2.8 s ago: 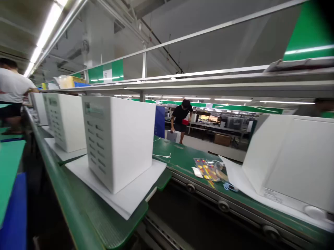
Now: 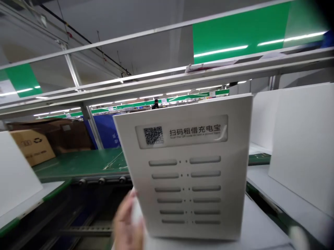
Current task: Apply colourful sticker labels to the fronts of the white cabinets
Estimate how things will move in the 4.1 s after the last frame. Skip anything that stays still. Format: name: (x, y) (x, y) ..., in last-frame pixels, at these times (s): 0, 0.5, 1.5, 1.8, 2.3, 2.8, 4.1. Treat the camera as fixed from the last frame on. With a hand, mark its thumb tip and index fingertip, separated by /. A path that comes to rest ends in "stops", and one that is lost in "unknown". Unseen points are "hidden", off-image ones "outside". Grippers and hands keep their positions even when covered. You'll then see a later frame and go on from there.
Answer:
left hand: (141, 214)/(134, 197) outside outside unknown

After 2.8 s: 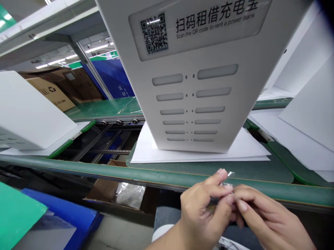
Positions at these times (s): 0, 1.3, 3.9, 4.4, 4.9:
colourful logo sticker label: (230, 194) (226, 217) hidden (175, 192) (249, 174)
clear sticker backing strip: hidden (222, 204) (112, 190) hidden hidden
left hand: (229, 201)/(232, 192) (220, 190)/(224, 189) (106, 193)/(105, 189) (177, 174)/(173, 148) (219, 141)/(225, 134)
right hand: (234, 202)/(229, 208) (240, 198)/(230, 195) unknown

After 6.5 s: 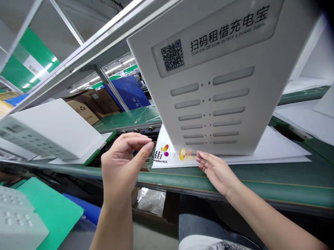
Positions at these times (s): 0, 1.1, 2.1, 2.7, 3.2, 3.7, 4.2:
colourful logo sticker label: (175, 154) (167, 157) (175, 161) (212, 162) (213, 154) (212, 151) (212, 150)
left hand: (151, 146)/(150, 141) (143, 145)/(143, 141) (144, 150)/(142, 147) (181, 158)/(179, 158) (188, 151)/(187, 153) (187, 148)/(187, 149) (187, 148)/(187, 149)
right hand: (200, 152)/(198, 153) (189, 153)/(183, 157) (209, 158)/(207, 154) (252, 165)/(254, 161) unknown

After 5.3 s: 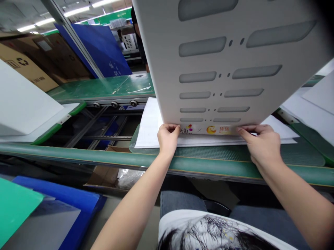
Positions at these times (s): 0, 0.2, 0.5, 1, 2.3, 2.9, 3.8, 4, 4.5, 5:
colourful logo sticker label: (207, 130) (207, 129) (207, 129) (207, 129) (206, 126) (206, 122) (204, 126) (197, 127) (191, 124) (184, 121)
left hand: (179, 126)/(178, 128) (179, 126)/(178, 128) (179, 126)/(178, 128) (178, 126)/(178, 128) (174, 127)/(160, 112) (173, 127)/(158, 111) (175, 127)/(159, 110) (176, 127)/(159, 109) (159, 129)/(155, 114) (159, 140)/(162, 123)

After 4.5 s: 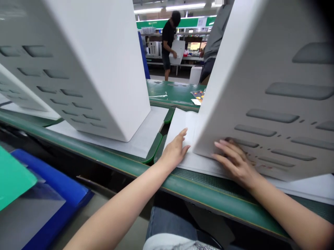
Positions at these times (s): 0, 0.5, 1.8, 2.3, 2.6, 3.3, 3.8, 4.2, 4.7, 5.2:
left hand: (189, 147)/(188, 130) (186, 159)/(194, 141) (184, 157)/(192, 140) (183, 156)/(191, 140) (183, 155)/(191, 141) (183, 156)/(193, 143) (183, 155)/(192, 143) (184, 155)/(191, 146) (183, 155)/(189, 152) (185, 157)/(191, 154)
right hand: (220, 160)/(213, 157) (277, 182)/(279, 182) (245, 165)/(242, 169) (245, 165)/(240, 167) (236, 163)/(231, 166) (213, 157)/(212, 163) (225, 157)/(221, 161) (224, 160)/(222, 165) (218, 151)/(212, 150) (223, 172)/(214, 158)

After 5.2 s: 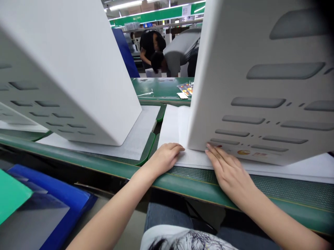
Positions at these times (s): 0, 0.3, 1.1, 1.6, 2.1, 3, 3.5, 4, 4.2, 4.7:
clear transfer film: hidden hidden hidden hidden (199, 154) (209, 153) (210, 153) (216, 154) (222, 156) (255, 168)
left hand: (179, 155)/(185, 151) (197, 153)/(204, 143) (202, 144)/(202, 146) (204, 148)/(202, 150) (201, 152)/(200, 154) (198, 152)/(201, 151) (198, 152)/(201, 151) (198, 152)/(200, 151) (198, 152)/(200, 152) (236, 176)/(244, 163)
right hand: (217, 165)/(208, 152) (216, 165)/(207, 154) (220, 168)/(213, 164) (211, 146)/(208, 156) (209, 148)/(206, 150) (216, 153)/(214, 154) (221, 155)/(221, 158) (231, 160)/(232, 163) (241, 164)/(242, 167) (269, 179)/(271, 185)

